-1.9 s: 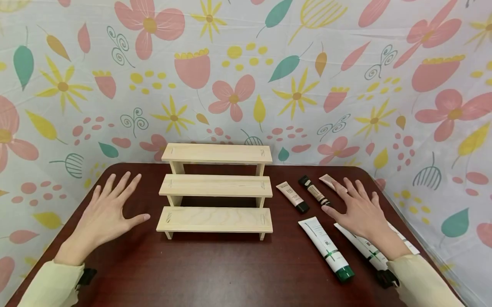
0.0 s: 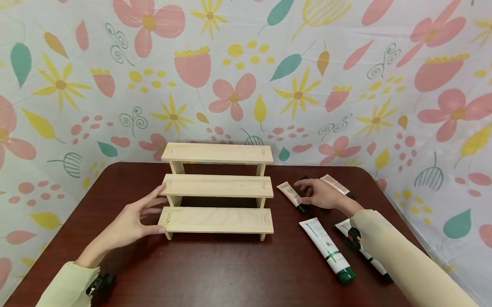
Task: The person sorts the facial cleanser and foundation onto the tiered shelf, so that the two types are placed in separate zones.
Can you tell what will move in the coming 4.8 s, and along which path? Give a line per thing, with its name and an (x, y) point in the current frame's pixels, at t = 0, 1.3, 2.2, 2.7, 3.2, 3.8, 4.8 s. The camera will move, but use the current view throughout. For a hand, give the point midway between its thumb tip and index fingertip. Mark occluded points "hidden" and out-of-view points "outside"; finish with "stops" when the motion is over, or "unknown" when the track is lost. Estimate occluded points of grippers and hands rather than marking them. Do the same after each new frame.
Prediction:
beige BB cream tube: (292, 196) (291, 197) (290, 195) (293, 190) (295, 188) (298, 182) (281, 154)
right hand: (304, 192) (302, 197) (302, 196) (304, 194) (306, 193) (310, 186) (291, 155)

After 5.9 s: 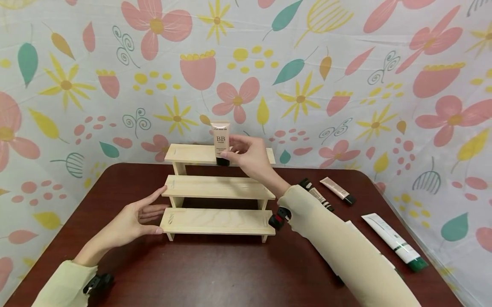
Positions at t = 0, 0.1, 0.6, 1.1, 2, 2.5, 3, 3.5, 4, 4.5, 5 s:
beige BB cream tube: (221, 143) (218, 142) (202, 137) (195, 135) stops
right hand: (231, 146) (227, 144) (212, 138) (204, 137) (201, 137) (201, 138) (211, 140) (233, 148) (261, 155) (291, 160) (314, 167)

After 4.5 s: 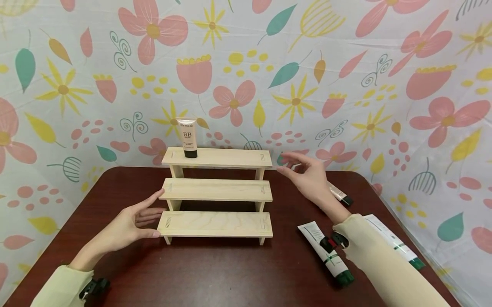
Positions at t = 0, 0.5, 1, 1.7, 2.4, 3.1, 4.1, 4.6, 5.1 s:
right hand: (287, 162) (311, 169) (319, 175) (325, 188) (324, 195) (323, 195) (322, 197) stops

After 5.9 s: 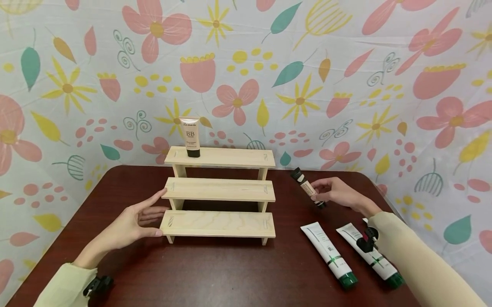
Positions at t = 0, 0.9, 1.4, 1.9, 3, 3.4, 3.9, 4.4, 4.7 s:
black and beige foundation tube: (307, 188) (302, 185) (299, 180) (290, 171) (256, 148) (245, 141) (232, 134) (224, 132) (220, 132)
right hand: (318, 193) (311, 193) (307, 188) (298, 178) (264, 155) (252, 148) (238, 141) (230, 140) (227, 139)

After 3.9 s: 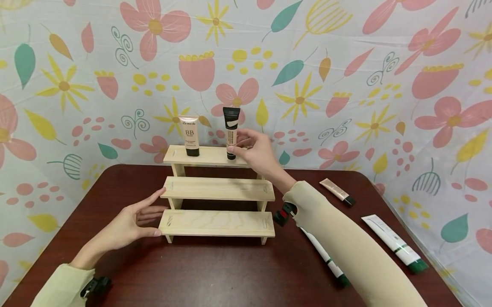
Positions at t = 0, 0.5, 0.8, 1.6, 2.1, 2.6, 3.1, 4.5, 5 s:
black and beige foundation tube: (231, 133) (223, 131) (219, 131) stops
right hand: (238, 140) (230, 139) (226, 139) (225, 139) (225, 139) (226, 140) (229, 140) (329, 175) (350, 182)

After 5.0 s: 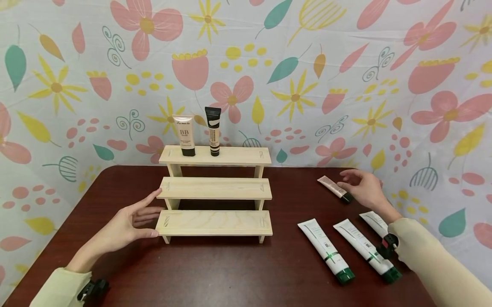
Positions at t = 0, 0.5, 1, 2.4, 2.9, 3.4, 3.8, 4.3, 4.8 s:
pink foundation tube with black cap: (335, 188) (335, 188) (335, 188) (328, 190) (322, 193) (321, 193) (320, 194) stops
right hand: (347, 179) (354, 184) (353, 184) (341, 191) (334, 193) (331, 194) (330, 194) stops

